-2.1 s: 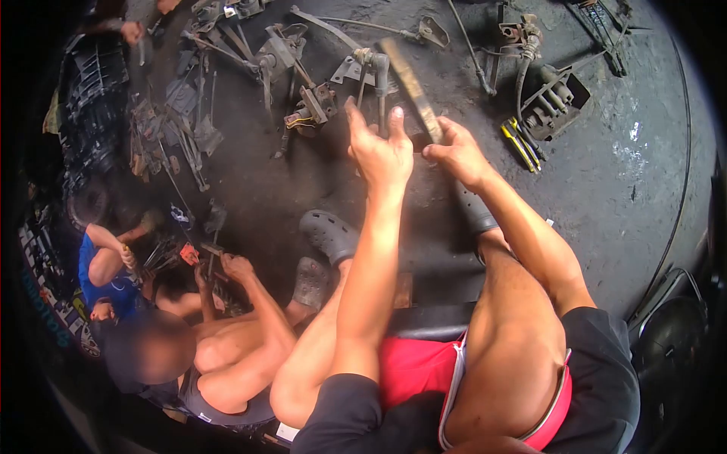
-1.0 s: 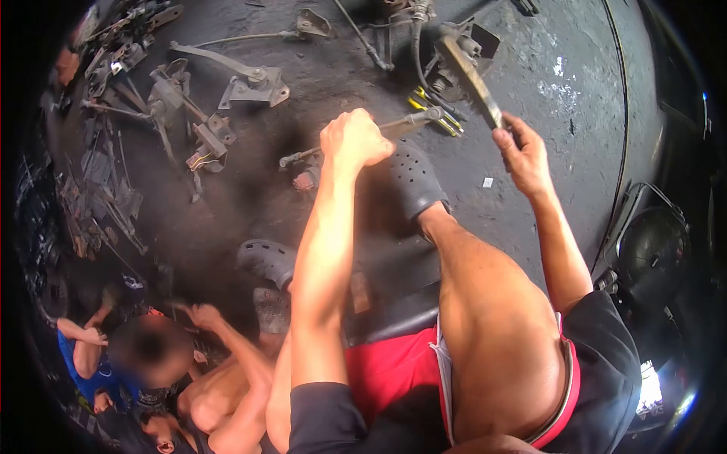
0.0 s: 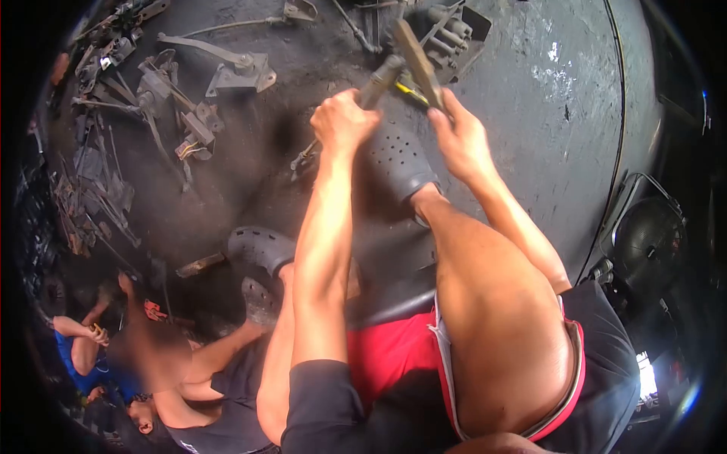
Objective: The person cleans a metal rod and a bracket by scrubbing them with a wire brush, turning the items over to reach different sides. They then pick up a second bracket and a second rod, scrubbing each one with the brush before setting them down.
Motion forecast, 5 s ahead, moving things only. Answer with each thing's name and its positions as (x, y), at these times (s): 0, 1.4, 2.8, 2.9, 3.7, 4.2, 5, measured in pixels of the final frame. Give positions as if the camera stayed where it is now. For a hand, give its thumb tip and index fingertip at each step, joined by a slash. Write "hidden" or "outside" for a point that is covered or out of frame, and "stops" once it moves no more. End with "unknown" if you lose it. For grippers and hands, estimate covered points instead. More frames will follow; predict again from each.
wooden-handled wire brush: (420, 68) (329, 77) (410, 72) (409, 78) (388, 87) (379, 83) (457, 70)
metal linkage with rod, flat arm and bracket: (361, 104) (319, 135) (311, 123) (317, 119) (207, 177) (208, 177) (212, 182)
left hand: (374, 110)/(359, 95) (331, 107)/(320, 114) (324, 120)/(312, 119) (330, 116)/(315, 115) (225, 155)/(216, 171) (230, 160)/(223, 185) (239, 192)/(240, 210)
right hand: (436, 113)/(445, 90) (352, 114)/(358, 83) (439, 114)/(445, 95) (436, 118)/(442, 97) (410, 131)/(416, 102) (399, 131)/(407, 96) (466, 130)/(478, 94)

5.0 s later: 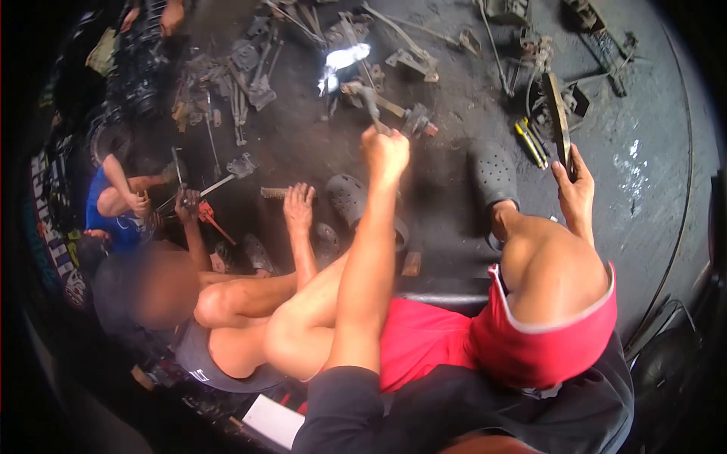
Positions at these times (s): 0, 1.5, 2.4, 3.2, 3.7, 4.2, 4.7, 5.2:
wooden-handled wire brush: (560, 120) hidden (384, 426) (548, 122) (542, 56) (439, 127) (418, 99) (433, 109)
metal linkage with rod, flat arm and bracket: (381, 109) hidden hidden (410, 129) (424, 130) (430, 114) (432, 98) (436, 105)
left hand: (394, 127)/(389, 139) (459, 98)/(451, 111) (420, 115)/(413, 116) (400, 138)/(393, 129) (408, 146)/(403, 138) (401, 136)/(396, 130) (406, 121)/(401, 124) (415, 127)/(411, 130)
right hand: (555, 160)/(569, 143) (576, 374)/(667, 234) (489, 402)/(578, 295) (512, 348)/(601, 170) (552, 119)/(557, 84) (463, 143)/(459, 125) (445, 121)/(447, 113) (450, 125)/(450, 113)

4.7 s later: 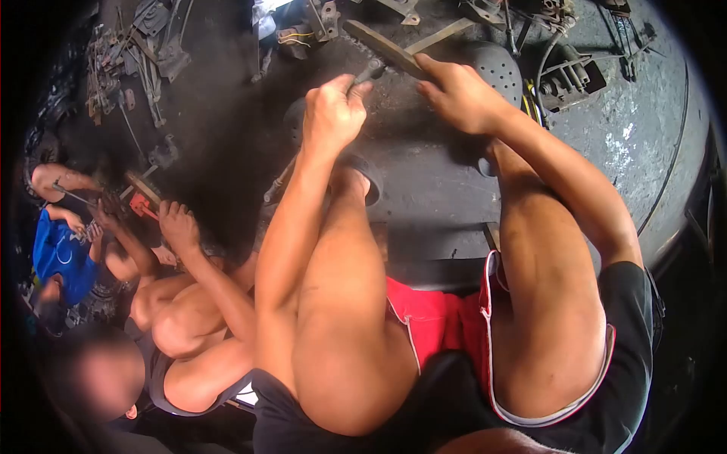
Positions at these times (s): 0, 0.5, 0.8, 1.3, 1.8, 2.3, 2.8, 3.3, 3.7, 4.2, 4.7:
wooden-handled wire brush: (390, 52) (413, 68) (419, 75) (412, 69) (468, 41) (423, 83) (432, 68) (463, 52) (471, 45) (446, 54) (418, 93)
metal linkage with rod, flat arm and bracket: (411, 50) (416, 60) (410, 58) (419, 56) (389, 79) (385, 85) (384, 85) (383, 83) (387, 83) (386, 82) (397, 73)
left hand: (369, 83)/(362, 86) (383, 92)/(375, 95) (376, 88)/(368, 91) (379, 90)/(374, 91) (365, 102)/(354, 101) (362, 112)/(353, 107) (359, 113)/(349, 109) (362, 112)/(349, 108) (363, 113)/(351, 109) (363, 112)/(352, 109) (370, 112)/(358, 113)
right hand: (433, 87)/(434, 74) (441, 95)/(438, 75) (448, 102)/(441, 75) (451, 102)/(445, 71) (489, 98)/(477, 65) (487, 105)/(475, 68) (493, 121)/(469, 80) (501, 104)/(487, 70) (490, 113)/(479, 78) (492, 96)/(480, 60) (490, 112)/(467, 75)

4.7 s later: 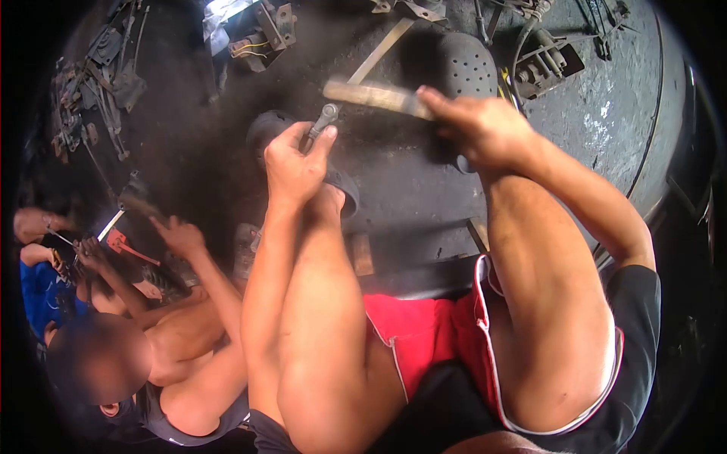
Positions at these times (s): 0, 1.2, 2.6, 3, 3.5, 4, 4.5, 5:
wooden-handled wire brush: (381, 98) (391, 88) (424, 72) (415, 56) (423, 55) (409, 43) (413, 30) (411, 32)
metal linkage with rod, flat arm and bracket: (356, 78) (344, 89) (324, 81) (313, 79) (297, 75) (271, 39) (275, 35) (281, 26)
left hand: (330, 125)/(318, 126) (325, 112)/(312, 116) (322, 111)/(301, 106) (316, 101)/(300, 96) (315, 88)/(272, 79) (244, 40)/(232, 36) (235, 37)/(231, 32) (233, 24)/(235, 21)
right hand: (461, 110)/(433, 72) (456, 106)/(441, 68) (468, 108)/(461, 78) (454, 96)/(450, 68) (454, 97)/(453, 69) (442, 85)/(444, 54) (439, 74)/(444, 48) (437, 76)/(442, 49)

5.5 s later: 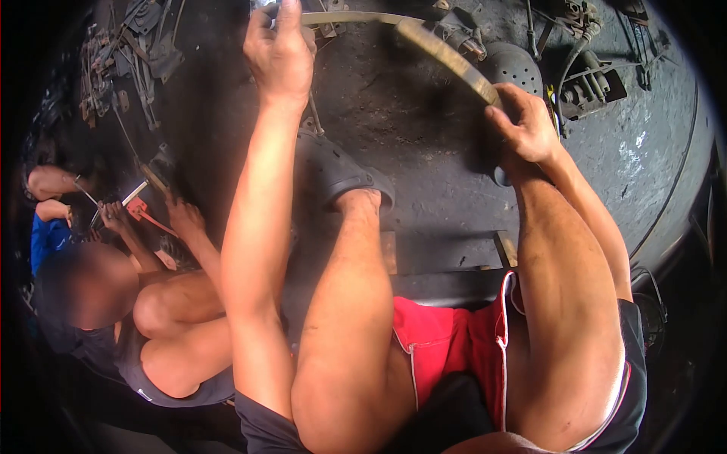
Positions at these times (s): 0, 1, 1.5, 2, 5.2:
wooden-handled wire brush: (451, 62) (457, 25) (416, 38) (388, 47) hidden
metal linkage with rod, flat arm and bracket: (335, 17) (356, 29) (348, 17) (342, 16) hidden
left hand: (293, 2)/(295, 6) (323, 29)/(325, 32) (319, 19)/(321, 18) (297, 12)/(302, 13) unknown
right hand: (488, 107)/(491, 85) outside (459, 9)/(463, 3) (449, 30)/(453, 30) unknown

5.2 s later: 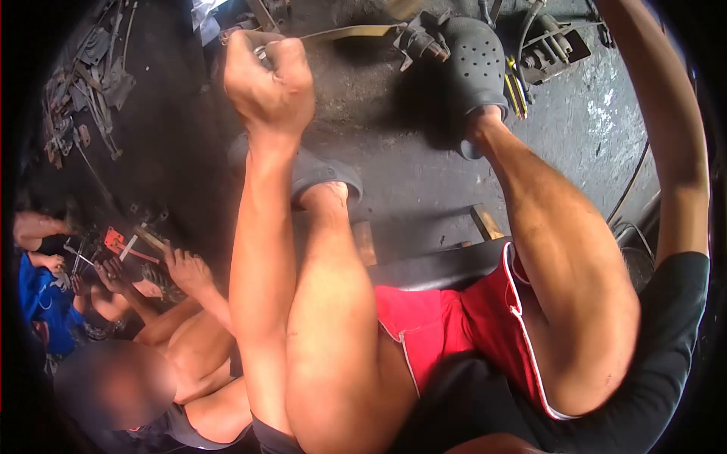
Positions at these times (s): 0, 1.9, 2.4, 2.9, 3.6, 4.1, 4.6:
wooden-handled wire brush: hidden hidden (387, 53) (376, 55) (362, 60) (388, 71) hidden

